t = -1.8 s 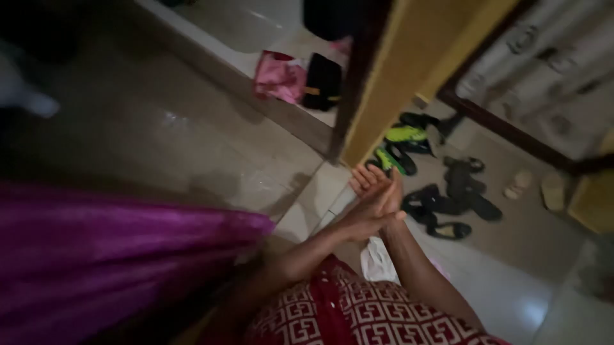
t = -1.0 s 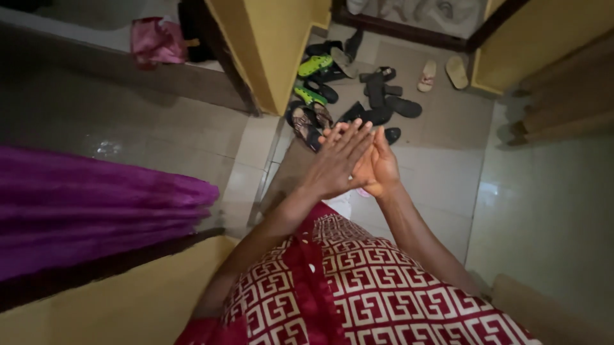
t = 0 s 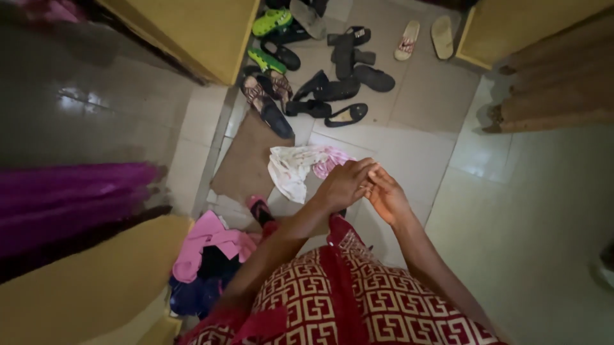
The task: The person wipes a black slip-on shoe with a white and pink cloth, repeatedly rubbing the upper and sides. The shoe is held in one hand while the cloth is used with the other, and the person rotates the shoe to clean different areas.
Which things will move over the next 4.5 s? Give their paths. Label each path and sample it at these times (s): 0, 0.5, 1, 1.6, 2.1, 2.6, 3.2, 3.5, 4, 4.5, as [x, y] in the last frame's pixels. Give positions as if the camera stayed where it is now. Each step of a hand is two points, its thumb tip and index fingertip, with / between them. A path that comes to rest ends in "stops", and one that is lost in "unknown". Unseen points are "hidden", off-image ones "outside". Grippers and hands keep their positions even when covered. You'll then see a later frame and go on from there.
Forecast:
black slip-on sandal: [308, 108] [308, 108] [308, 108] [308, 108] [308, 108] [314, 123] [288, 120] [273, 89] [260, 41] [257, 80]
white and pink cloth: [303, 169] [303, 169] [303, 169] [313, 167] [321, 148] [343, 169] [334, 137] [360, 98] [361, 80] [336, 56]
left hand: [367, 191]/[376, 165] [305, 163]/[305, 156] [298, 166]/[294, 163] [295, 158]/[299, 163] [310, 135]/[309, 137] [321, 129]/[317, 130] [280, 125]/[284, 124] [287, 106]/[296, 74] outside [321, 71]/[357, 76]
right hand: [373, 172]/[368, 166] [323, 162]/[325, 153] [321, 175]/[316, 162] [308, 170]/[308, 162] [322, 144]/[330, 126] [346, 162]/[355, 149] [352, 126]/[357, 114] [372, 101]/[413, 72] [312, 115]/[308, 92] [314, 83]/[306, 56]

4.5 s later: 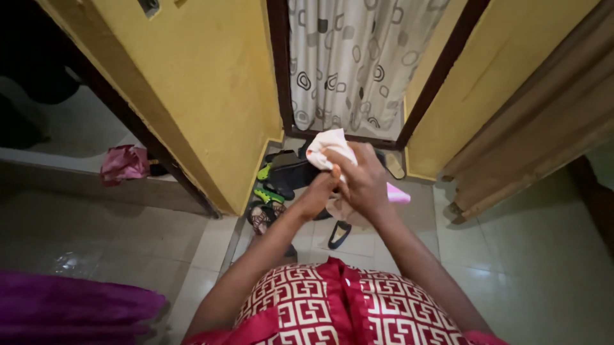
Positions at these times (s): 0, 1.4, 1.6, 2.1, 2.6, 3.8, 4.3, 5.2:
black slip-on sandal: [294, 173] [296, 165] [291, 155] [298, 172] [295, 167] [323, 169] [297, 149] [294, 151]
white and pink cloth: [338, 161] [379, 190] [339, 171] [354, 199] [351, 198] [364, 170] [359, 184] [359, 158]
left hand: [332, 165]/[353, 173] [321, 182]/[321, 179] [331, 191]/[336, 186] [329, 191]/[327, 186] [328, 182]/[326, 177] [310, 159]/[322, 148] [271, 140]/[287, 129] [272, 144]/[283, 133]
right hand: [331, 167]/[326, 150] [387, 172]/[387, 155] [336, 185]/[329, 159] [358, 189]/[360, 169] [359, 186]/[363, 165] [354, 180]/[377, 162] [352, 175]/[354, 154] [366, 160]/[363, 129]

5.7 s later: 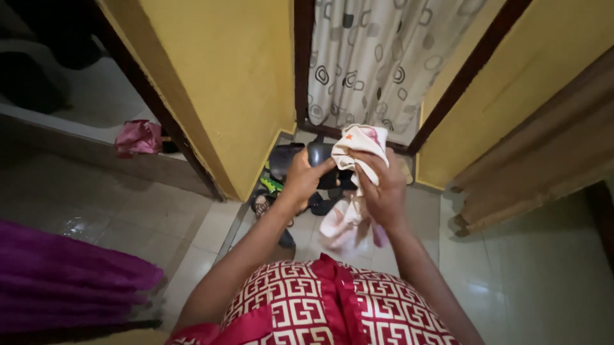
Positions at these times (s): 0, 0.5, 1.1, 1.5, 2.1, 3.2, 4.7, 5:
black slip-on sandal: [305, 157] [337, 178] [344, 167] [346, 165] [352, 189] [353, 152] [288, 149] [286, 137]
white and pink cloth: [355, 172] [362, 185] [364, 184] [390, 181] [408, 171] [368, 205] [382, 198] [338, 173]
left hand: [334, 157]/[335, 155] [360, 211]/[354, 194] [354, 209]/[353, 177] [350, 206]/[335, 182] [340, 230]/[349, 205] [349, 184]/[344, 177] [303, 133]/[313, 141] [315, 134]/[333, 141]
right hand: [356, 165]/[354, 151] [360, 169]/[352, 152] [360, 162]/[362, 154] [393, 165]/[398, 152] [417, 142]/[426, 131] [402, 163]/[414, 153] [377, 182]/[398, 170] [340, 183]/[344, 158]

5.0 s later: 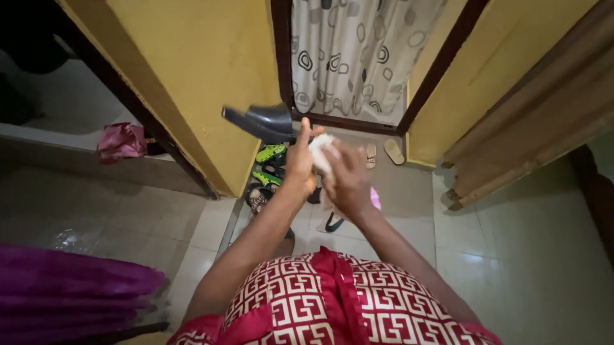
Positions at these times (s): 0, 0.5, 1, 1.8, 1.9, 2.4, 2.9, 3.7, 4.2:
black slip-on sandal: [273, 128] [271, 137] [276, 147] [286, 150] [287, 147] [299, 137] [303, 120] [333, 134] [342, 146]
white and pink cloth: [328, 161] [325, 163] [353, 172] [319, 166] [319, 164] [322, 167] [329, 189] [333, 187] [348, 170]
left hand: [303, 123]/[322, 129] [299, 130]/[316, 137] [298, 133]/[312, 142] [293, 139]/[310, 135] [295, 140]/[316, 137] [292, 131]/[319, 134] [290, 125]/[316, 134] [318, 141]/[327, 142] [330, 148]/[341, 146]
right hand: [332, 171]/[333, 144] [326, 169]/[319, 149] [350, 165]/[353, 150] [323, 164]/[329, 142] [304, 175]/[313, 154] [318, 168]/[326, 149] [335, 165]/[334, 150] [323, 195]/[332, 174] [343, 172]/[349, 154]

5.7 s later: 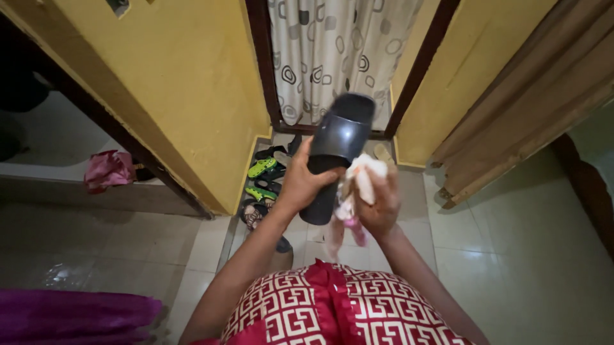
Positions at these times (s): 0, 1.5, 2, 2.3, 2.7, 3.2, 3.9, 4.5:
black slip-on sandal: [335, 153] [335, 165] [329, 158] [309, 171] [310, 155] [317, 147] [322, 157] [298, 135]
white and pink cloth: [359, 188] [369, 171] [368, 167] [357, 186] [323, 184] [327, 184] [372, 200] [315, 182]
left hand: [339, 178]/[321, 134] [327, 184]/[315, 158] [318, 177]/[309, 150] [307, 167]/[322, 160] [284, 145]/[319, 144] [298, 146]/[326, 148] [312, 154]/[320, 142] [286, 138]/[289, 126]
right hand: [364, 177]/[378, 163] [371, 164]/[363, 149] [368, 156]/[360, 139] [368, 170]/[378, 152] [318, 198]/[314, 169] [328, 202]/[324, 183] [327, 179]/[325, 167] [318, 196]/[309, 174]

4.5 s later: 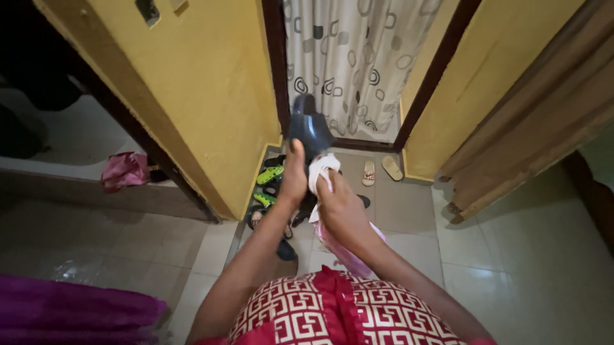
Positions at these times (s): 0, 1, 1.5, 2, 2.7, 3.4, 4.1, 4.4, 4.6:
black slip-on sandal: [310, 142] [308, 159] [334, 180] [336, 187] [333, 175] [320, 154] [308, 153] [301, 164] [314, 178]
white and pink cloth: [325, 187] [363, 216] [363, 219] [371, 223] [359, 185] [349, 225] [323, 210] [373, 225] [367, 193]
left hand: [299, 143]/[302, 132] [288, 149]/[311, 150] [344, 195]/[336, 151] [347, 191]/[345, 159] [329, 175]/[341, 173] [292, 150]/[327, 155] [279, 148]/[319, 145] [263, 150]/[308, 154] [274, 155]/[324, 159]
right hand: [327, 201]/[320, 179] [346, 194]/[351, 189] [357, 171]/[357, 155] [363, 168]/[363, 158] [354, 174]/[368, 167] [345, 232]/[335, 220] [333, 232]/[317, 213] [369, 216]/[357, 201] [370, 173]/[370, 147]

